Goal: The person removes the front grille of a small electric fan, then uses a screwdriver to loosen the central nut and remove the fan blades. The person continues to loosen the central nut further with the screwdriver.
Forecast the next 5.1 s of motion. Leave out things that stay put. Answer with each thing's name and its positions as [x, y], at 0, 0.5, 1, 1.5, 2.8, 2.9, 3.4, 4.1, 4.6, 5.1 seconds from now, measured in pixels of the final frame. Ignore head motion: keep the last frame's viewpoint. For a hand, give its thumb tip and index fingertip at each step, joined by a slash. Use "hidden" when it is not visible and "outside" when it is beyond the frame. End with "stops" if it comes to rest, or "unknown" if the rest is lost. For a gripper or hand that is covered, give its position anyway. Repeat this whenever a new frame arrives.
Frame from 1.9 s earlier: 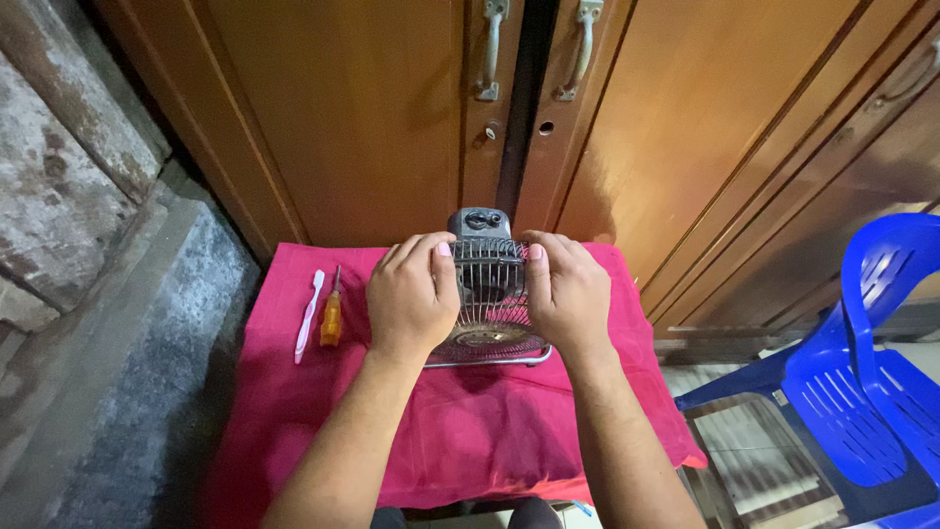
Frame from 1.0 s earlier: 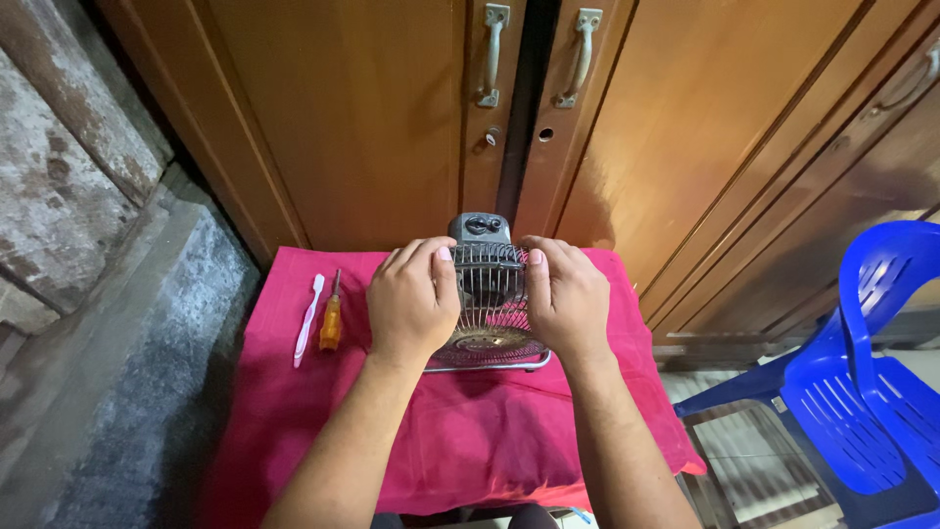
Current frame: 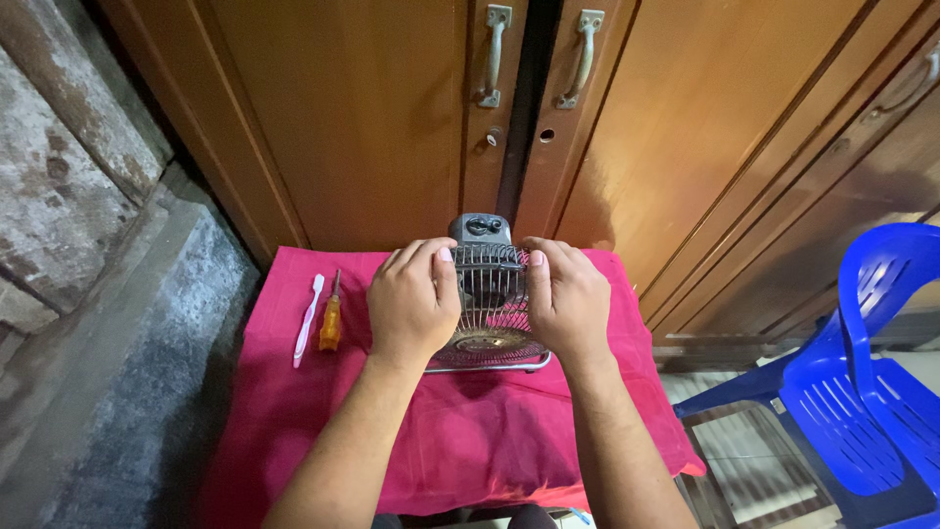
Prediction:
left hand: [444, 250]/[451, 244] [445, 250]/[452, 243] [446, 251]/[452, 243] [445, 248]/[451, 243] [445, 242]/[448, 243] [444, 245]/[449, 243] [446, 247]/[452, 246] [364, 264]/[380, 278] [361, 276]/[360, 297] [363, 270]/[366, 288]
right hand: [536, 251]/[527, 241] [549, 247]/[528, 235] [548, 244]/[542, 235] [518, 279]/[504, 260] [606, 253]/[598, 260] [602, 291]/[591, 293] [597, 329]/[598, 310] [591, 286]/[590, 320] [590, 304]/[600, 330] [595, 311]/[608, 330]

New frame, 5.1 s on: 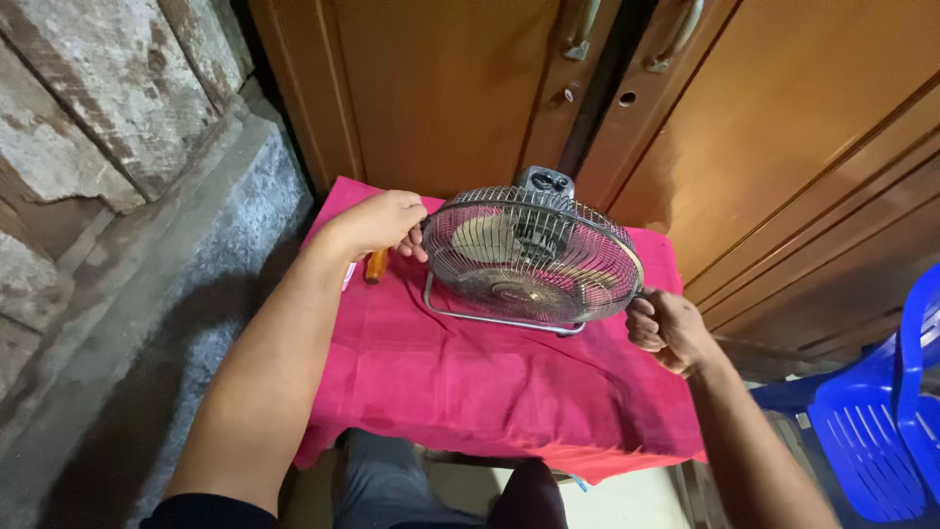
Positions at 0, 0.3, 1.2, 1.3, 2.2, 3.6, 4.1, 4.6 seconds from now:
round wire front grille: [523, 272] [527, 273] [524, 271] [519, 266] [523, 274] [526, 279] [527, 279] [536, 250]
cream three-blade fan propeller: [526, 262] [526, 262] [526, 262] [526, 262] [526, 262] [526, 262] [527, 269] [533, 241]
left hand: [422, 210]/[421, 228] [431, 209]/[426, 231] [426, 189]/[419, 231] [432, 183]/[419, 224] [494, 180]/[485, 151] [427, 279]/[454, 283] [456, 276]/[446, 249] [479, 254]/[450, 232]
right hand: [644, 291]/[654, 311] [688, 245]/[678, 248] [527, 273]/[571, 182] [524, 273]/[567, 181] [550, 250]/[572, 195] [603, 330]/[569, 320] [571, 313]/[532, 299] [545, 315]/[530, 302]

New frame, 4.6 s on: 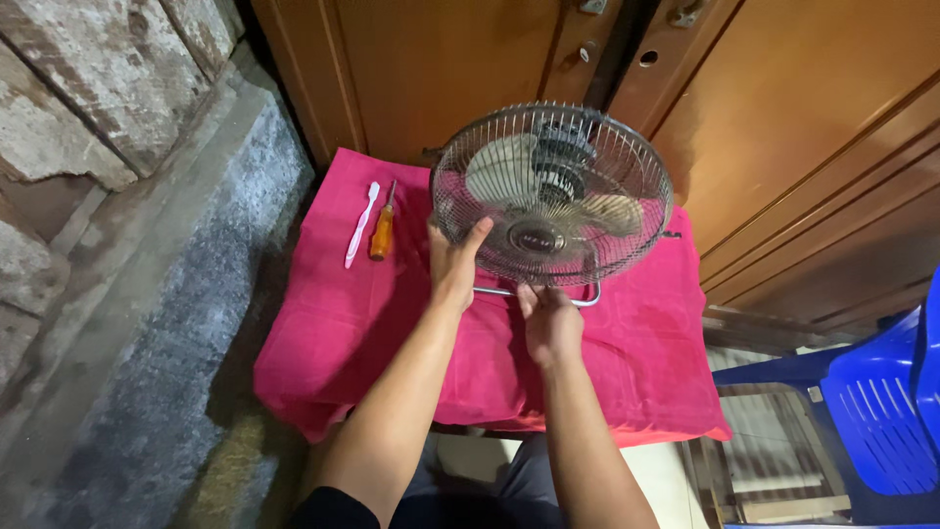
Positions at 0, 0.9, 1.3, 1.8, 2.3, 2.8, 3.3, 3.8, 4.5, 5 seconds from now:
small electric fan body with rear cage and stand: [554, 188] [553, 143] [553, 142] [550, 150] [547, 160] [548, 169] [548, 152] [557, 150] stops
round wire front grille: [545, 216] [550, 152] [550, 148] [546, 158] [539, 179] [539, 187] [541, 170] [553, 170] stops
cream three-blade fan propeller: [546, 207] [554, 145] [556, 142] [556, 152] [541, 169] [541, 175] [539, 158] stops
left hand: [487, 222]/[455, 199] [499, 161]/[449, 182] [499, 160]/[449, 186] [493, 163]/[451, 185] [479, 184]/[449, 185] [484, 193]/[456, 193] [469, 237]/[510, 256] [517, 254]/[513, 257] [514, 260]/[517, 264] [513, 269]/[521, 272]
right hand: [554, 283]/[538, 270] [523, 249]/[524, 242] [518, 257]/[529, 244] [520, 264]/[524, 251] [534, 262]/[533, 269] [577, 146]/[645, 72] [571, 117]/[613, 73] [587, 116]/[614, 76] [591, 105]/[620, 75] [592, 109]/[620, 84]

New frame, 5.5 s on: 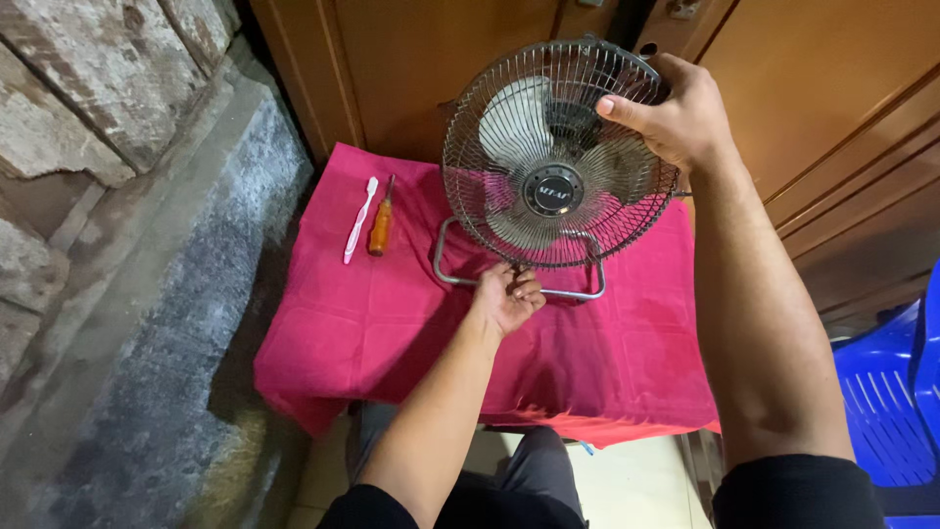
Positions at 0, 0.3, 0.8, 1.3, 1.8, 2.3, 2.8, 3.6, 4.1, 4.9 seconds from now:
small electric fan body with rear cage and stand: [562, 153] [563, 156] [562, 163] [559, 174] [567, 174] [562, 167] [562, 167] [555, 177] [558, 181] [536, 194]
round wire front grille: [557, 170] [556, 174] [555, 182] [552, 197] [558, 201] [548, 191] [553, 182] [835, 204] [696, 247] [655, 250]
cream three-blade fan propeller: [555, 159] [555, 162] [557, 168] [552, 186] [555, 192] [555, 192] [555, 192] [555, 192] [556, 200] [531, 214]
left hand: [512, 262]/[519, 270] [511, 258]/[516, 269] [510, 259]/[513, 266] [510, 267]/[512, 276] [476, 208]/[465, 198] [477, 210]/[466, 209] [475, 206]/[453, 212] [440, 171]/[440, 160] [450, 173]/[467, 188] [422, 200]/[442, 203]
right hand: [599, 112]/[627, 74] [602, 114]/[628, 72] [603, 127]/[630, 88] [600, 148]/[637, 90] [612, 158]/[671, 114] [613, 257]/[609, 250] [639, 250]/[640, 254] [900, 304]/[853, 267] [766, 295]/[734, 300] [712, 277]/[700, 281]

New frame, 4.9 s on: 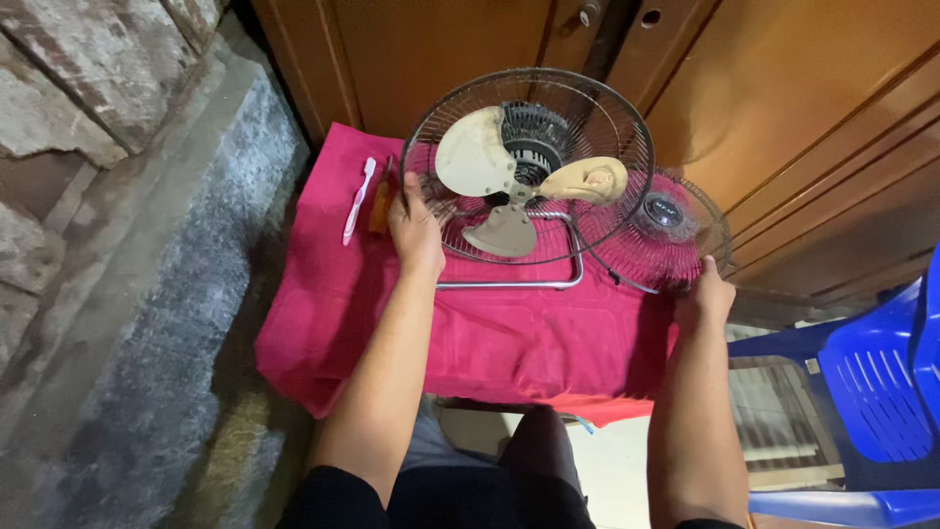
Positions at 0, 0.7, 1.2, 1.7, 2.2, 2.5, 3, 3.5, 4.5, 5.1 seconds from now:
orange-handled screwdriver: [382, 201] [382, 201] [382, 201] [382, 201] [382, 201] [375, 191] [361, 221] [631, 196] [547, 267] [582, 280]
pink and white toothbrush: [358, 201] [358, 201] [358, 201] [349, 192] [341, 209] [353, 186] [351, 208] stops
left hand: [408, 178]/[430, 181] [382, 176]/[406, 181] [369, 220]/[340, 213] [349, 217]/[345, 216] [345, 234]/[334, 226] [381, 217]/[355, 211] [349, 268]/[353, 267] [452, 174]/[445, 143] [463, 148]/[429, 89] [472, 170]/[427, 94]
right hand: [711, 256]/[699, 260] [702, 251]/[711, 273] [663, 286]/[691, 271] [589, 305]/[611, 279] [464, 294]/[464, 279] [454, 301]/[457, 286] [602, 223]/[601, 212] [601, 220]/[615, 184] [533, 287]/[537, 274] [587, 318]/[589, 294]

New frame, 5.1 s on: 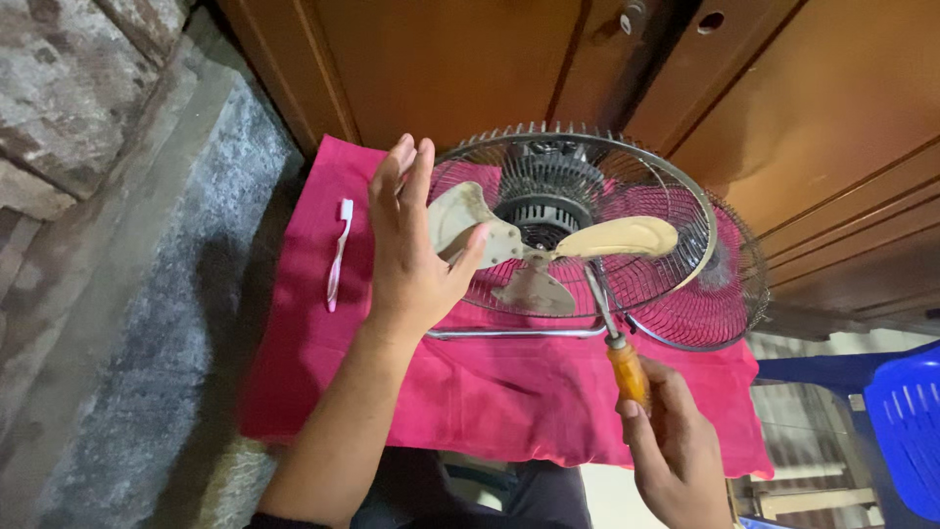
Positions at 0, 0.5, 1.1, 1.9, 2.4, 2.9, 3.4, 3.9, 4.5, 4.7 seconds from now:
orange-handled screwdriver: [621, 356] [682, 334] [709, 208] [646, 179] [620, 175] [608, 174] [609, 171] [609, 166] [595, 191] [583, 183]
left hand: [485, 229]/[423, 146] [490, 249]/[472, 200] [502, 235]/[392, 182] [505, 238]/[397, 185] [511, 298]/[485, 271] [536, 249]/[526, 240] [532, 247]/[529, 239] stops
right hand: [627, 404]/[628, 369] [665, 368]/[682, 340] [733, 202]/[738, 137] [655, 193]/[643, 141] [635, 162]/[632, 95] [615, 140]/[668, 115] [601, 133]/[658, 132] [605, 166]/[610, 114] [611, 177]/[632, 148] [584, 188]/[563, 126]

